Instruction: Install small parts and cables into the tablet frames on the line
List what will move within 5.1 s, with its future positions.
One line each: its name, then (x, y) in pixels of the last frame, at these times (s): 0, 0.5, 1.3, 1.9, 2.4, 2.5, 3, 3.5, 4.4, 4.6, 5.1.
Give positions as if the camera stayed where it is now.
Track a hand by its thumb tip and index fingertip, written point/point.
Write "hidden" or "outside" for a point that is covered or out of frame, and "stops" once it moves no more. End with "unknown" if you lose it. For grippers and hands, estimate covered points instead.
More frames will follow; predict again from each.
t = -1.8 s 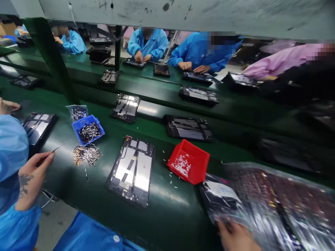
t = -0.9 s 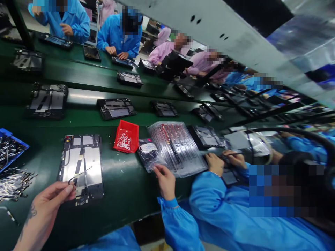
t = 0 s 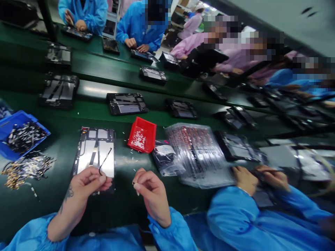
thin black cable: (104, 161) (88, 168) (97, 183) (96, 181) (101, 165) (102, 161) (150, 132) (149, 130) (143, 133) (142, 133) (141, 131)
tiny dark component: (133, 183) (102, 169) (100, 170) (101, 167) (106, 163) (109, 160) hidden hidden hidden hidden hidden
left hand: (106, 176)/(103, 177) (97, 169)/(94, 169) (98, 174)/(96, 174) (99, 172)/(97, 170) (103, 168)/(100, 166) (107, 162)/(102, 160) (156, 146)/(146, 137) (147, 132)/(149, 132) (141, 135)/(145, 137) (140, 136)/(144, 137) (140, 133)/(143, 134)
right hand: (135, 184)/(140, 186) (102, 171)/(112, 179) (103, 170)/(113, 179) (103, 167)/(113, 176) (105, 163)/(113, 173) (109, 162)/(115, 171) (159, 124)/(156, 130) (155, 127)/(151, 129) (146, 134)/(142, 135) (153, 124)/(148, 133) (147, 131)/(144, 134)

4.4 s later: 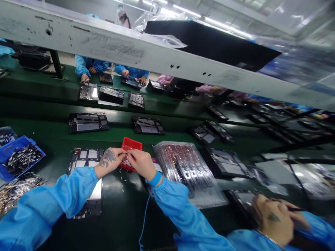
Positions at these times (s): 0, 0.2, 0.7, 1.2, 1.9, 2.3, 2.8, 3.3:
thin black cable: (127, 152) (125, 152) (124, 150) (115, 148) (70, 179) (71, 172) (72, 170) (73, 166)
left hand: (124, 154)/(128, 155) (123, 154)/(127, 156) (123, 151)/(126, 153) (115, 151)/(118, 151) (67, 182)/(67, 189) (63, 172)/(65, 171) (68, 174)/(68, 171) (67, 175)/(72, 175)
right hand: (129, 153)/(127, 154) (133, 143)/(132, 152) (128, 150)/(126, 153) (126, 151)/(127, 156) (68, 179)/(75, 184) (73, 173)/(77, 179) (74, 172)/(75, 176) (75, 164)/(75, 166)

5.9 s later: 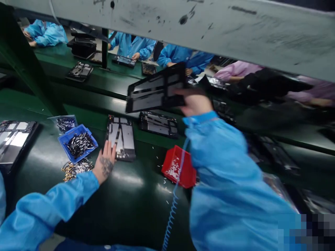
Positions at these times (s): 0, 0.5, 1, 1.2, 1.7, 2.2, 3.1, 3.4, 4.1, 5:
open black tablet frame: (121, 138) (126, 111) (122, 112) stops
open black tablet frame: (156, 89) (150, 185) (132, 189) stops
thin black cable: hidden hidden hidden hidden (82, 146) (190, 173) (199, 171) (192, 168) (194, 170) (137, 180)
left hand: (114, 158)/(117, 144) (117, 122)/(119, 112) unknown
right hand: (174, 85)/(169, 91) (162, 166)/(158, 161) (139, 159)/(137, 149) (150, 173)/(148, 163) (161, 189)/(155, 183) (199, 184)/(189, 172) (206, 180)/(195, 170) (215, 167)/(198, 173) (199, 173)/(190, 170) (140, 183)/(138, 188)

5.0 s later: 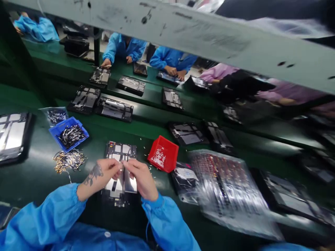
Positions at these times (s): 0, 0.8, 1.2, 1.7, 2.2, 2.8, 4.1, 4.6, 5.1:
open black tablet frame: (120, 173) (120, 173) (120, 173) (120, 173) (120, 173) (120, 173) (119, 168) (111, 149) (118, 107)
open black tablet frame: (115, 109) (115, 109) (115, 109) (115, 109) (115, 109) (115, 109) (115, 109) (135, 121) (159, 136)
thin black cable: (122, 162) (109, 165) (108, 165) (110, 163) (113, 162) (113, 163) (111, 157) hidden hidden
left hand: (123, 167)/(120, 174) (105, 167)/(103, 160) (105, 168)/(104, 160) (105, 168)/(105, 160) (104, 169)/(113, 166) (105, 169)/(114, 166) (116, 195)/(121, 183) (109, 160)/(111, 153) (112, 120)/(116, 113)
right hand: (124, 163)/(123, 169) (111, 167)/(114, 172) (111, 167)/(113, 171) (112, 161)/(111, 163) (115, 159)/(114, 161) (115, 160)/(114, 161) (107, 110)/(112, 114) unknown

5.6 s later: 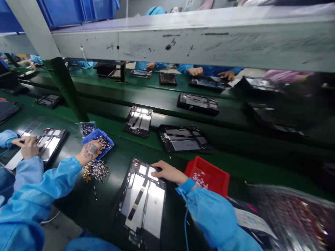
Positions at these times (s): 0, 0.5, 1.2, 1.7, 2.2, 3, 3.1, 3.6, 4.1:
thin black cable: hidden hidden (98, 139) (178, 179) (218, 194) (211, 180) (210, 180) (211, 180) (189, 171)
left hand: (99, 150)/(100, 151) (99, 148)/(97, 150) (99, 139)/(98, 140) (175, 181)/(173, 181) (212, 195)/(216, 199) (205, 180)/(205, 182) (205, 180)/(206, 183) (206, 183)/(213, 184) (191, 169)/(191, 168)
right hand: (152, 174)/(149, 168) (160, 176)/(158, 169) (164, 178)/(161, 171) (184, 190)/(176, 175) (239, 204)/(223, 191) (230, 191)/(217, 185) (223, 187)/(212, 181) (217, 184)/(209, 181) (185, 177)/(185, 179)

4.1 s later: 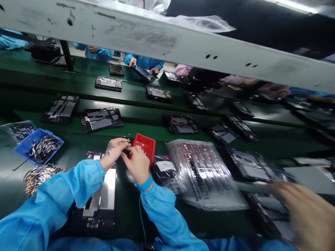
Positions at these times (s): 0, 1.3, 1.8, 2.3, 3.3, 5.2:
open black tablet frame: (97, 192) (97, 192) (97, 192) (97, 192) (97, 192) (95, 113)
open black tablet frame: (102, 119) (102, 119) (102, 119) (102, 119) (102, 119) (147, 119)
thin black cable: (129, 145) (84, 177) (83, 174) (89, 172) (90, 171) hidden
left hand: (129, 143)/(130, 142) (78, 180)/(80, 171) (80, 180)/(81, 172) (79, 182)/(89, 176) (79, 181)/(90, 177) (93, 124)/(90, 120)
right hand: (127, 150)/(127, 152) (87, 179)/(89, 185) (83, 174)/(81, 175) (92, 169)/(90, 171) (94, 165)/(94, 166) (144, 112)/(139, 112)

